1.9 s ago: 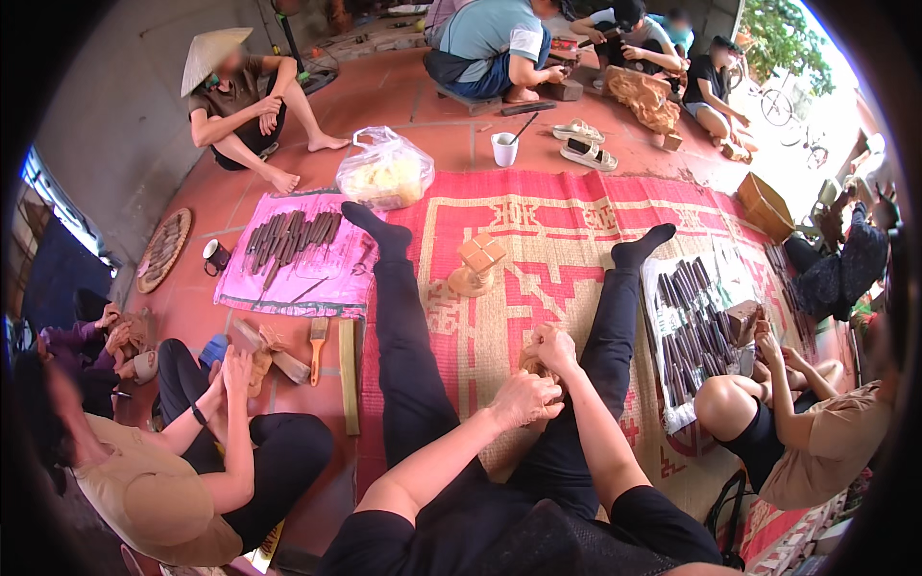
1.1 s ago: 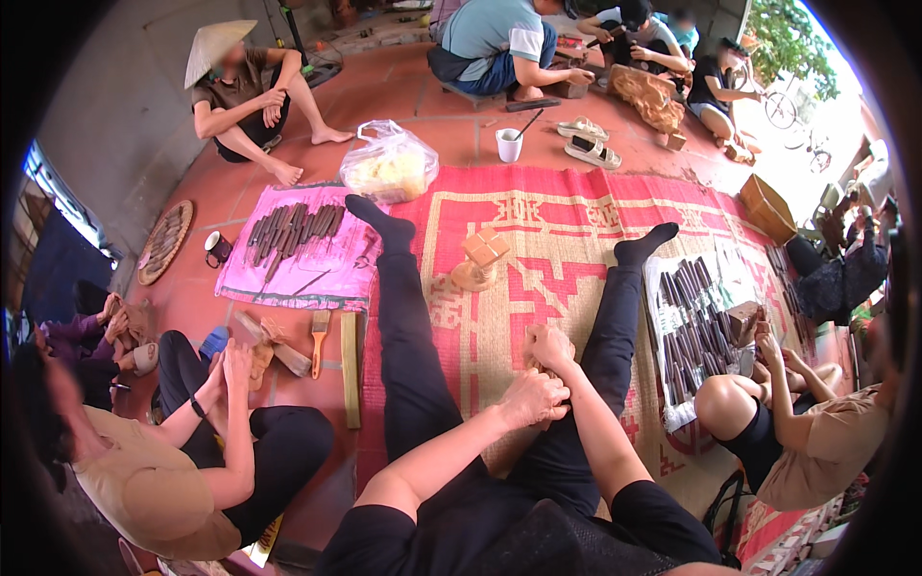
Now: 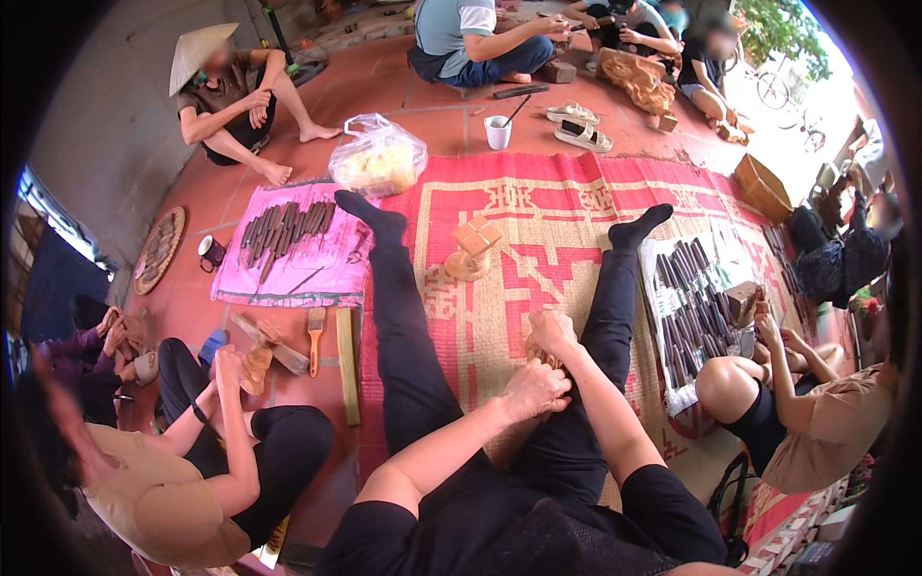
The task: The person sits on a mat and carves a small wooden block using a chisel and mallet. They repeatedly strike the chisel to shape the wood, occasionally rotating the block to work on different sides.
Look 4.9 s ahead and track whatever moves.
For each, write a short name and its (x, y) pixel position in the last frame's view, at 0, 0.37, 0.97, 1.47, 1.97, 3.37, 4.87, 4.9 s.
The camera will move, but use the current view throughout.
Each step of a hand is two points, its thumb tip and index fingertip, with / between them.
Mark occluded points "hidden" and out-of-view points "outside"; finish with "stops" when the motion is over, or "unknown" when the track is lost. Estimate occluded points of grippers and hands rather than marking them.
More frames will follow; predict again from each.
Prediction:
left hand: (567, 402)/(558, 391) (570, 402)/(561, 391) (562, 407)/(556, 397) (567, 405)/(558, 394) (572, 404)/(561, 395) (572, 402)/(559, 393) (562, 373)/(545, 370) (561, 373)/(545, 371)
right hand: (531, 342)/(537, 332) (533, 340)/(535, 332) (519, 344)/(522, 341) (529, 344)/(531, 338) (539, 340)/(542, 334) (532, 348)/(537, 342) (526, 323)/(537, 322) (525, 323)/(536, 322)

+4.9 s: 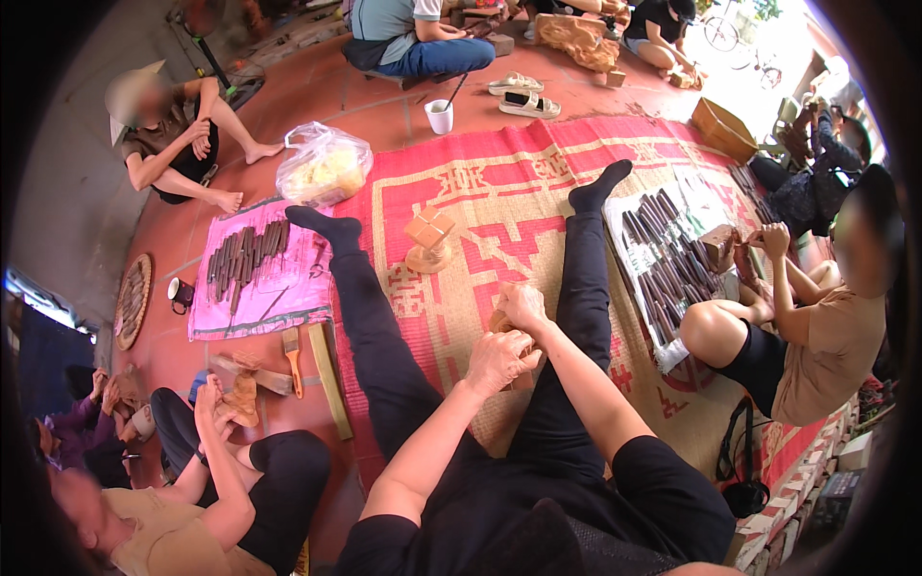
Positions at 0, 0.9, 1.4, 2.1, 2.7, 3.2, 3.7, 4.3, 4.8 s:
carved wooden figurine with block base: (509, 331) (507, 331) (505, 329) (507, 338) (502, 337) (497, 335) stops
left hand: (539, 353)/(522, 353) (532, 353)/(516, 354) (526, 346)/(508, 352) (518, 352)/(503, 359) (509, 344)/(497, 351) (491, 328)/(479, 340) (481, 323)/(472, 333) (475, 328)/(466, 337) (481, 322)/(474, 333)

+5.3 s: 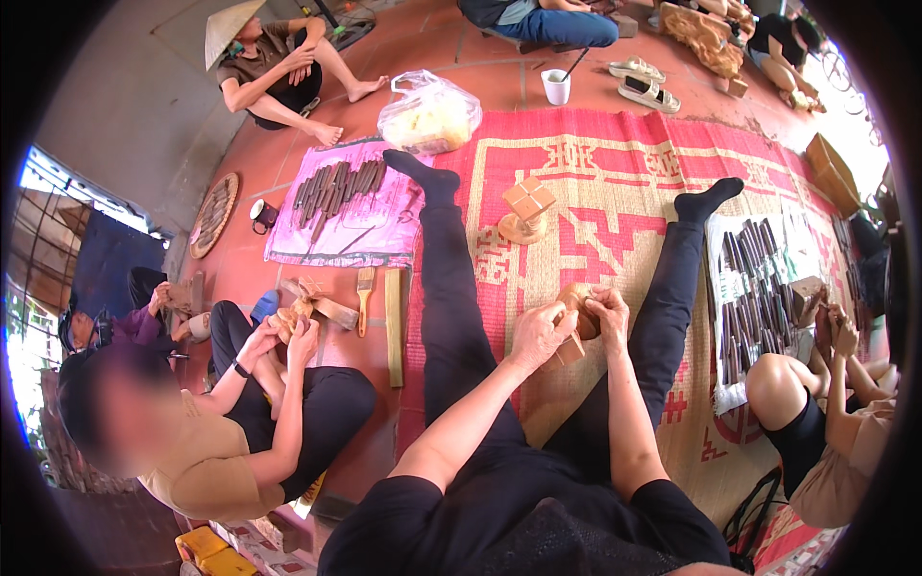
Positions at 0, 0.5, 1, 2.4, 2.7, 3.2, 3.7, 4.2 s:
right hand: (585, 305)/(592, 304) (578, 305)/(586, 304) (578, 301)/(586, 302) (582, 290)/(586, 295) (579, 290)/(583, 294) (582, 287)/(585, 293) (578, 285)/(584, 290) (575, 285)/(583, 287)

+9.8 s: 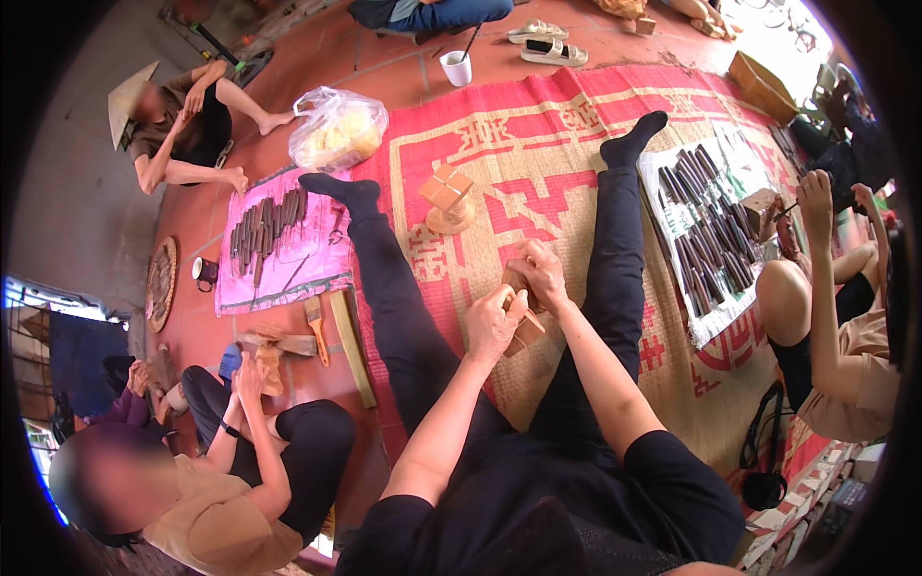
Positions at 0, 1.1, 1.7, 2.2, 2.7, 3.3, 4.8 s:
left hand: (527, 291)/(512, 304) (521, 290)/(509, 303) (518, 293)/(507, 302) (519, 292)/(507, 303) (516, 285)/(504, 296) (496, 301)/(489, 310) (502, 297)/(493, 306)
right hand: (513, 262)/(521, 258) (520, 264)/(530, 265) (519, 278)/(530, 274) (521, 283)/(529, 280) (532, 266)/(538, 265) (520, 276)/(531, 275) (522, 278)/(533, 280)

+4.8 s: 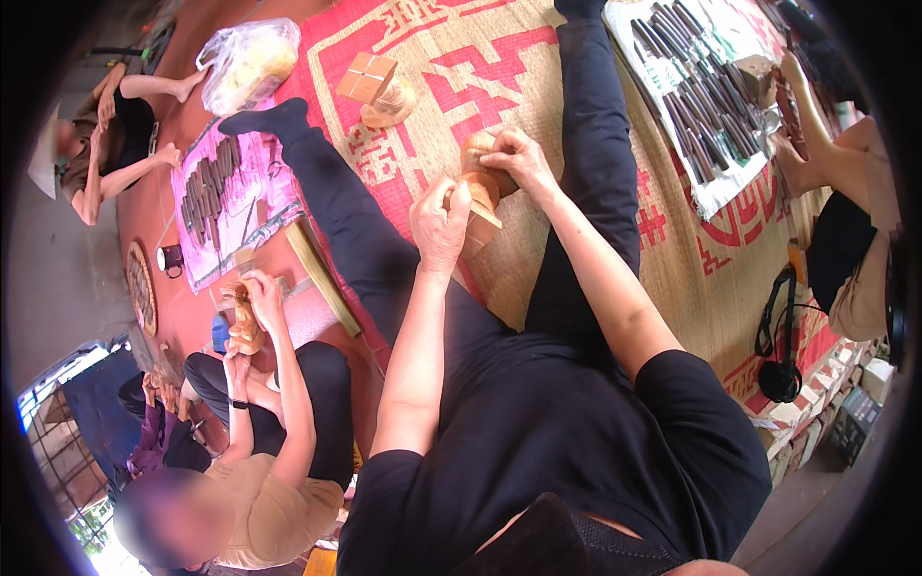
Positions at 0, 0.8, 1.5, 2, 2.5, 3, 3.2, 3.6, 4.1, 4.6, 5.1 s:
right hand: (487, 156)/(500, 157) (481, 153)/(490, 151) (484, 139)/(490, 141) (478, 142)/(482, 142) (481, 141)/(489, 138) (486, 141)/(490, 141) (489, 146)/(496, 148) (494, 147)/(504, 151) (495, 158)/(508, 157) (488, 163)/(500, 158) (480, 159)/(486, 156)

